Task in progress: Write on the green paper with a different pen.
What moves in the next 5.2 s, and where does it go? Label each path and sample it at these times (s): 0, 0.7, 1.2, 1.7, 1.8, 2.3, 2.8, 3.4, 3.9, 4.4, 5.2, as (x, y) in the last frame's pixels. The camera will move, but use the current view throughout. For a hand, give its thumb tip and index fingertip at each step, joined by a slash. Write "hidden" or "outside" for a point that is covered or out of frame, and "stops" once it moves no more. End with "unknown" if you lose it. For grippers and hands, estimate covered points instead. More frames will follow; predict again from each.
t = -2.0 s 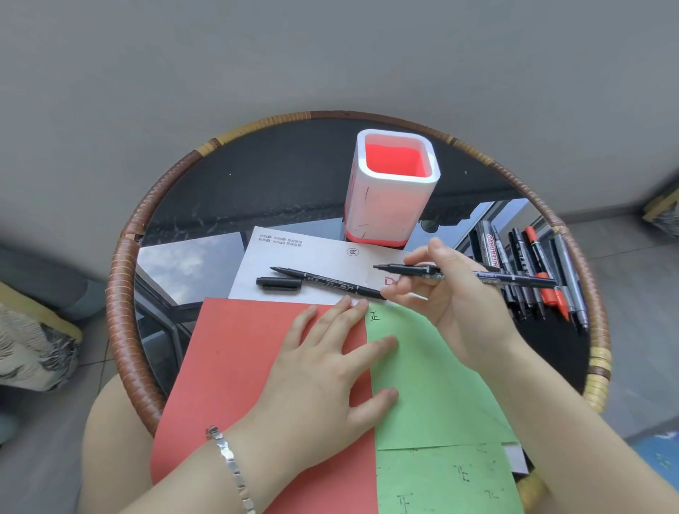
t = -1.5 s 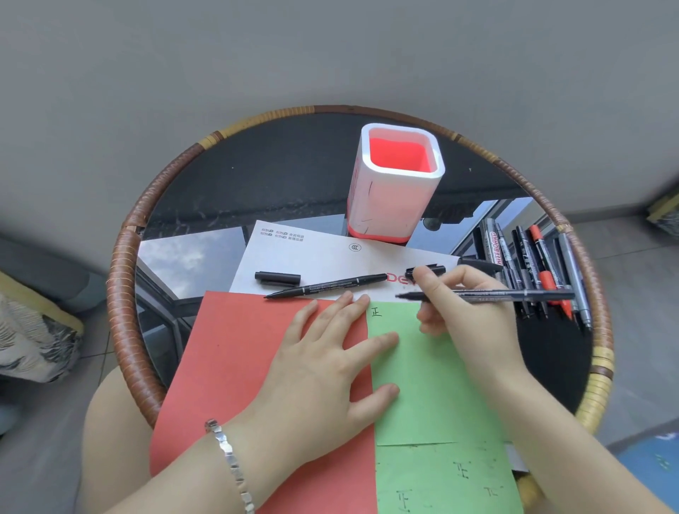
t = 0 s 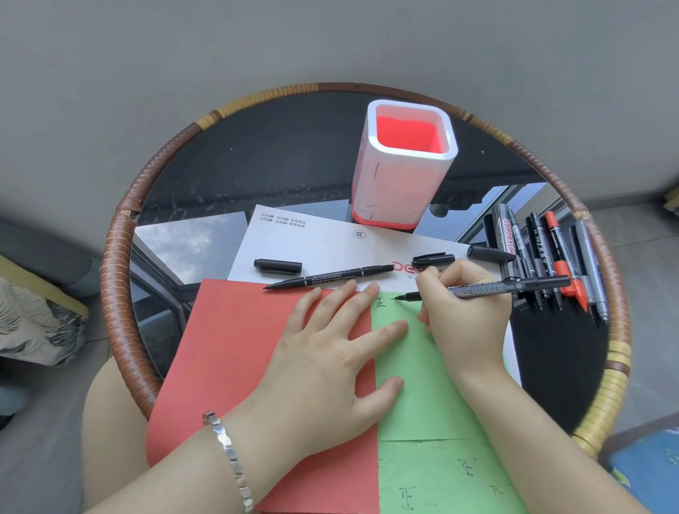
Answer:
thin black twin-tip marker: (483, 289) (485, 289) (479, 291) (510, 291) (523, 292) (516, 258) (473, 244) stops
thick whiteboard marker: (507, 240) (507, 240) (507, 240) (507, 240) (507, 240) (507, 240) (507, 240) (499, 239) (589, 293) (486, 291) (498, 284)
right hand: (423, 268)/(437, 302) (423, 273)/(439, 304) (416, 276)/(435, 305) (444, 256)/(455, 290) (447, 246)/(467, 278) (495, 267)/(491, 255) (532, 261)/(498, 240) (496, 253)/(510, 230) (498, 266)/(508, 279) (444, 264)/(438, 251) (437, 267)/(453, 298)

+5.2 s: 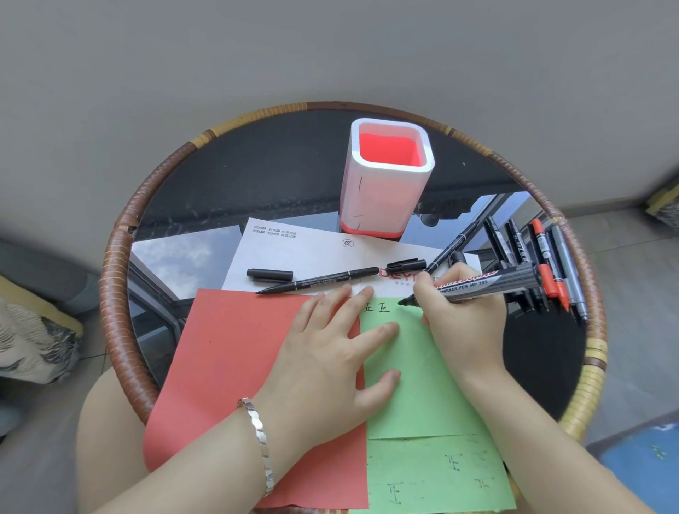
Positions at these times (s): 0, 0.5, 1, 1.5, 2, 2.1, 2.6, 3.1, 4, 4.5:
thick whiteboard marker: (475, 286) (474, 286) (487, 289) (513, 287) (531, 286) (511, 275) (473, 256) stops
thin black marker with white lettering: (506, 256) (506, 256) (506, 256) (506, 256) (506, 256) (506, 256) (506, 256) (531, 233) (471, 287) (463, 291)
right hand: (421, 272)/(436, 301) (417, 270)/(429, 297) (429, 281)/(439, 301) (450, 269)/(463, 292) (495, 287)/(507, 276) (497, 291)/(491, 265) (537, 245)/(517, 229) (509, 239)/(506, 223) (417, 264)/(431, 301) (417, 272)/(428, 303)

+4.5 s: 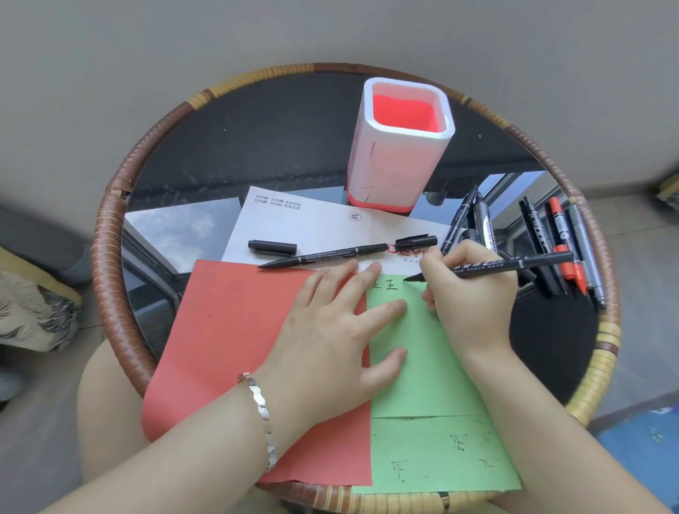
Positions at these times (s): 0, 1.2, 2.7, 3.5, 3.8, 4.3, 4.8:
thin black marker with white lettering: (490, 267) (495, 268) (545, 282) (538, 257) (520, 249) (520, 239) (520, 239)
thin black marker with white lettering: (544, 243) (544, 243) (544, 243) (544, 243) (544, 243) (544, 243) (554, 229)
left hand: (399, 351)/(395, 314) (400, 351)/(395, 313) (407, 348)/(385, 326) (411, 342)/(408, 317) stops
right hand: (429, 248)/(440, 281) (429, 258)/(443, 283) (493, 250)/(476, 242) (558, 282)/(523, 253) (516, 275)/(498, 244) (540, 256)/(511, 235) (536, 226)/(541, 210)

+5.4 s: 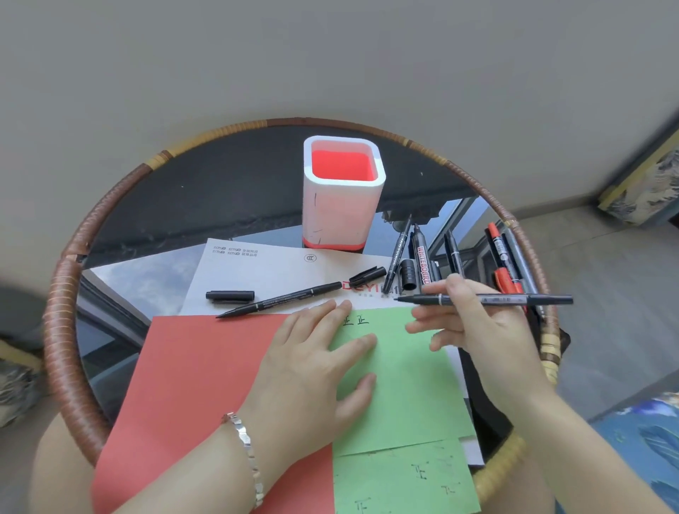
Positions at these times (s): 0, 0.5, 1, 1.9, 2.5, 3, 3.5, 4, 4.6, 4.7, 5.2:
thin black marker with white lettering: (485, 300) (448, 298) (443, 299) (445, 299) (446, 298) (444, 299) (472, 303) (540, 305) (484, 283) stops
left hand: (368, 376)/(367, 349) (367, 376)/(366, 350) (366, 376)/(365, 350) (366, 376)/(367, 349) (367, 376)/(366, 349) (367, 376)/(366, 349) (365, 376)/(365, 349) (370, 372)/(357, 360) (370, 372)/(377, 349) stops
right hand: (440, 276)/(419, 291) (396, 276)/(406, 312) (393, 283)/(399, 314) (393, 290)/(401, 317) (393, 289)/(402, 316) (390, 293)/(402, 319) (409, 273)/(418, 303) (512, 300)/(518, 290) (516, 282)/(503, 263) (515, 271)/(508, 255) (513, 259)/(508, 248)

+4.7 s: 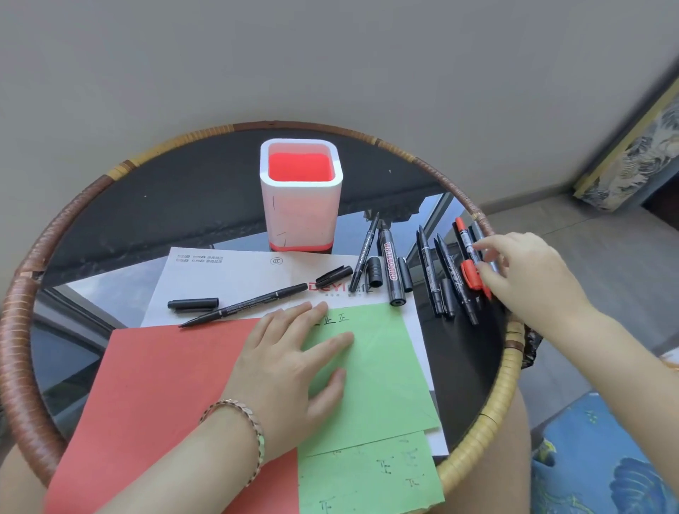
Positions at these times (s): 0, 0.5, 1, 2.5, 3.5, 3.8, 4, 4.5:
red permanent marker: (472, 256) (475, 257) (465, 245) (425, 295) stops
right hand: (481, 263)/(473, 247) (479, 250)/(474, 240) (453, 243)/(443, 245) (374, 282)/(385, 307) (377, 291)/(390, 311) stops

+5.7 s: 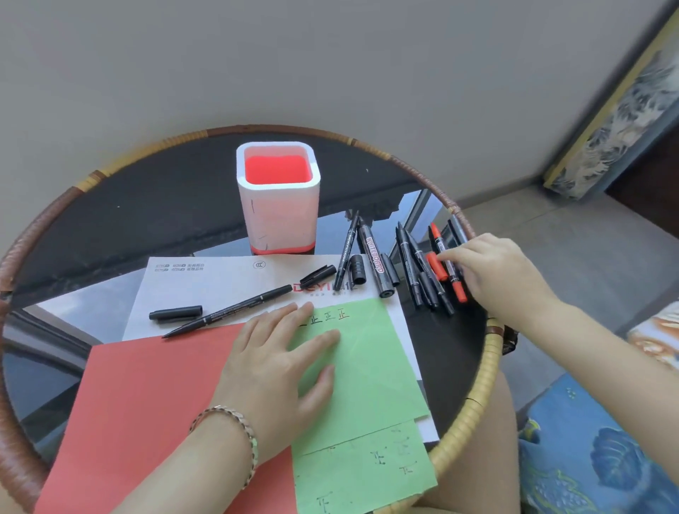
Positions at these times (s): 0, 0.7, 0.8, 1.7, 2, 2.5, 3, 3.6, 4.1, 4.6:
gray pen: (459, 233) (475, 258) (466, 249) (395, 288) (393, 290) (391, 290) (394, 291) (398, 290) (396, 290) (412, 293)
right hand: (474, 270)/(447, 259) (468, 253)/(471, 234) (459, 247)/(458, 236) (369, 262)/(384, 301) (372, 271)/(385, 303) (369, 274)/(381, 304) (375, 278)/(383, 305) (377, 277)/(385, 306) (374, 280)/(381, 309) (386, 268)/(390, 299)

